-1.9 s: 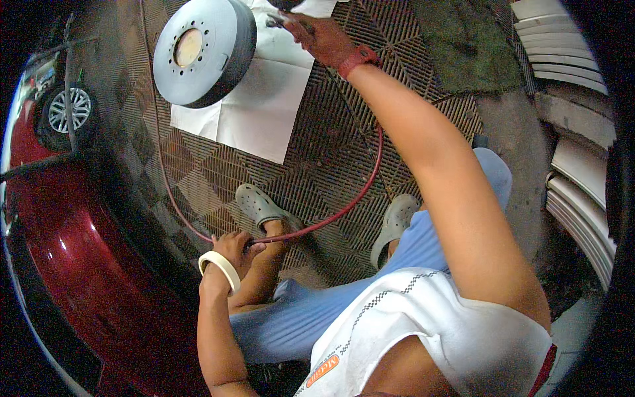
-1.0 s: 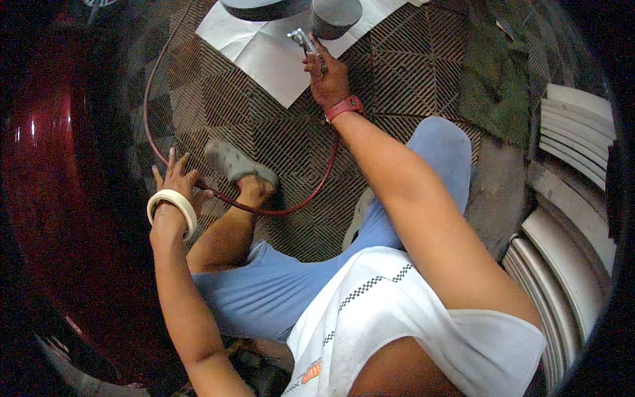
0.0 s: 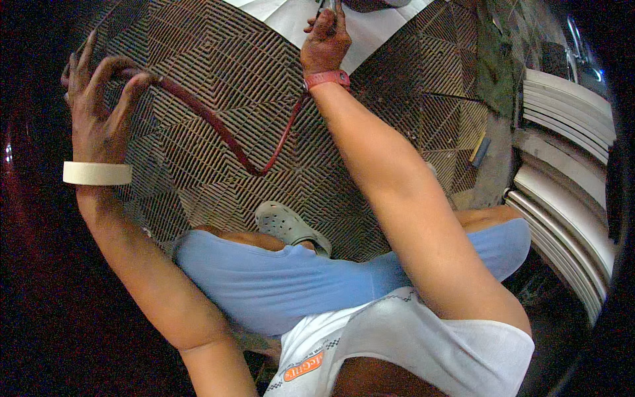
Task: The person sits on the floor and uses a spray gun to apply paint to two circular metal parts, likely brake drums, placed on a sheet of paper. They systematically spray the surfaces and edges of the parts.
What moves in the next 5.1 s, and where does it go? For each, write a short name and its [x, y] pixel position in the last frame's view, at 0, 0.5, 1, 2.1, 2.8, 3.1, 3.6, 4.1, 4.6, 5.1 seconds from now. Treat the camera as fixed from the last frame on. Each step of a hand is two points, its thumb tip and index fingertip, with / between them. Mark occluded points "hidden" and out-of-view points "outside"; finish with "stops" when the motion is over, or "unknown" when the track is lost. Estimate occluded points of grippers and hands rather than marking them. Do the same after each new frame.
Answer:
metal spray gun with paint cup: [337, 5] [405, 16] outside outside outside hidden hidden hidden hidden outside
red air hose: [198, 107] [202, 73] [142, 120] [179, 137] [201, 125] [193, 126] [199, 122] [191, 132] [189, 189] [117, 203]
left hand: [140, 74]/[125, 61] [146, 50]/[132, 35] [101, 102]/[94, 89] [129, 108]/[124, 101] [156, 106]/[146, 98] [146, 117]/[133, 112] [154, 114]/[141, 106] [152, 126]/[139, 112] [164, 142]/[160, 119] [159, 89]/[159, 73]
right hand: [322, 9]/outside [389, 19]/[382, 17] outside outside unknown

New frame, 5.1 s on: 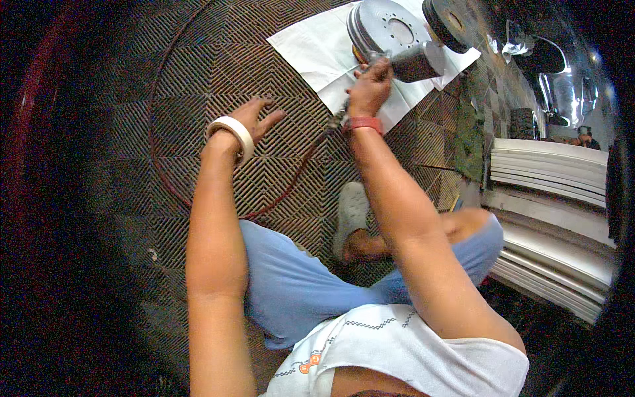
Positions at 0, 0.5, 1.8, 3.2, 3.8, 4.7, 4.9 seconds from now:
metal spray gun with paint cup: [391, 64] [319, 59] [304, 28] [372, 69] [349, 61] [392, 59] [425, 75]
red air hose: [184, 201] [198, 175] [161, 128] [143, 105] [151, 112] [157, 95] [163, 101]
left hand: [280, 116]/[266, 103] [303, 73]/[294, 64] [298, 29]/[299, 46] [355, 68]/[355, 68] [291, 87]/[281, 69] [297, 97]/[288, 81] [298, 98]/[290, 82]
right hand: [378, 58]/[379, 57] [293, 86]/[299, 64] [453, 192]/[465, 182] [345, 100]/[368, 91] [343, 61]/[331, 62] [396, 61]/[377, 65] [430, 72]/[415, 75]

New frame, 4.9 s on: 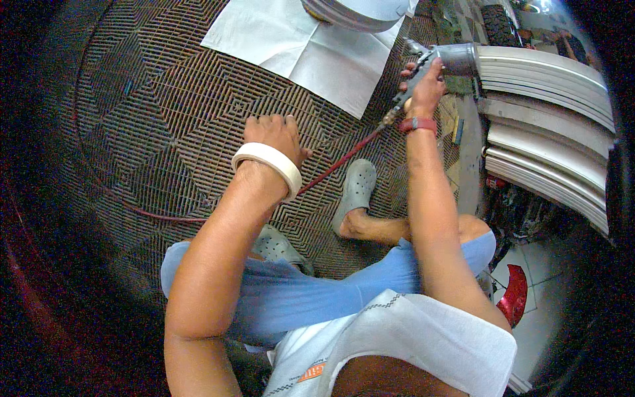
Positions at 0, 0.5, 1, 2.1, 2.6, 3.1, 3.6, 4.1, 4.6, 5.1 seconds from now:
metal spray gun with paint cup: [433, 60] [432, 28] [442, 2] outside outside outside [262, 30] [261, 21] outside [251, 13]
red air hose: [159, 216] [168, 226] [184, 204] [158, 237] [161, 230] [132, 254] [85, 267] [45, 162] [52, 175] [50, 192]
left hand: [306, 149]/[284, 129] [306, 151]/[285, 127] [308, 152]/[287, 128] [310, 148]/[283, 123] [299, 152]/[274, 128] [275, 113]/[252, 94] [250, 50]/[251, 65] [242, 37]/[235, 32] outside [228, 10]/[250, 25]
right hand: [439, 58]/[418, 58] [440, 25]/[417, 35] outside/[436, 9] outside outside outside/[325, 1] [321, 239]/[322, 148] [503, 268]/[507, 192] [496, 235]/[506, 174] [502, 229]/[505, 177]

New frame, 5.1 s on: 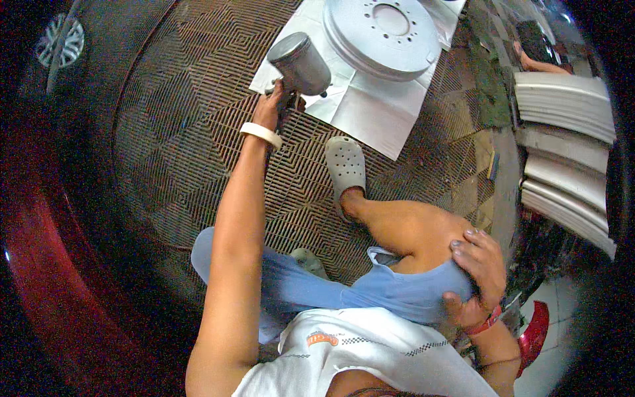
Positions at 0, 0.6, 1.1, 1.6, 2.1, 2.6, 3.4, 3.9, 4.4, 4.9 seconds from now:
metal spray gun with paint cup: [292, 79] [291, 65] [339, 74] [368, 40] [327, 24] [446, 122] [447, 67] [494, 83] [468, 87] [515, 102]
red air hose: [127, 210] [160, 228] [151, 235] [140, 209] [138, 188] [145, 218] [312, 243] [315, 210] [327, 180] [350, 190]
left hand: [273, 78]/[292, 89] [278, 75]/[284, 83] [322, 82]/[313, 102] [357, 20]/[343, 53] [331, 17]/[308, 50] [439, 129]/[418, 114] [295, 248]/[288, 241] [311, 219]/[294, 209] [320, 183]/[303, 175] [349, 199]/[328, 188]
right hand: [438, 293]/[456, 255] [432, 293]/[449, 259] [442, 293]/[458, 260] [450, 284]/[467, 254] [454, 280]/[471, 253] [483, 219]/[467, 203] [447, 62]/[420, 74] [493, 76]/[476, 83] [479, 91]/[457, 101] [521, 105]/[498, 107]

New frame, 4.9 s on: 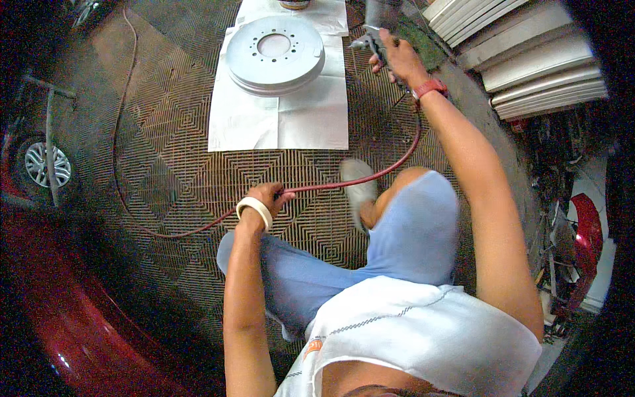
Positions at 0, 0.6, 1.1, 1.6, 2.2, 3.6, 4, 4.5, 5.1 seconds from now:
metal spray gun with paint cup: [375, 34] outside outside [375, 6] [383, 33] [360, 83] [346, 81] [393, 25] hidden
red air hose: [293, 190] [289, 210] [293, 207] [255, 203] [245, 186] [248, 180] [235, 186] [146, 186] hidden
left hand: [293, 196]/[278, 196] [286, 218]/[273, 217] [291, 215]/[277, 219] [314, 171]/[301, 176] [313, 191]/[304, 192] [303, 186]/[288, 189] [297, 180]/[281, 184] [209, 158]/[199, 162] unknown
right hand: [377, 32]/[370, 49] outside/[345, 21] outside/[346, 13] [377, 6]/[369, 18] [391, 38]/[381, 47] [371, 97]/[360, 86] [358, 93]/[346, 83] [384, 33]/[386, 34] unknown

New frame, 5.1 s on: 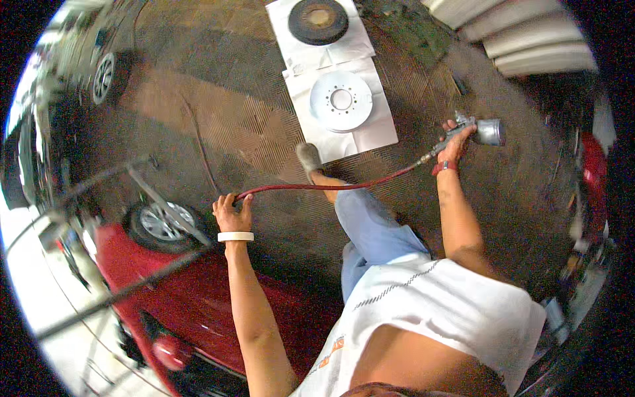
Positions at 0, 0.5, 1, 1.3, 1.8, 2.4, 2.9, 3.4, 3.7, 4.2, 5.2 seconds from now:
metal spray gun with paint cup: [470, 129] [418, 147] [364, 93] [345, 65] [338, 82] [319, 82] [306, 87] [313, 84] [331, 110] [332, 102] [307, 85]
red air hose: [268, 188] [252, 65] [234, 28] [232, 24] [246, 49] [251, 57] [242, 62] [247, 61] [255, 67] [258, 67] [244, 66]
left hand: [249, 196]/[235, 196] [224, 59]/[216, 52] [217, 11]/[218, 4] [218, 7]/[221, 2] [242, 26]/[243, 22] [261, 35]/[264, 32] [263, 35]/[265, 35] [261, 35]/[266, 33] [264, 39]/[266, 35] [263, 36]/[266, 31] [264, 42]/[268, 40]
right hand: [474, 127]/[459, 120] [423, 139]/[408, 134] [365, 87]/[356, 90] [349, 61]/[339, 64] [338, 76]/[331, 83] [320, 75]/[318, 83] [307, 82]/[302, 89] [324, 77]/[320, 83] [335, 103]/[329, 111] [340, 96]/[335, 99] [307, 82]/[303, 88]

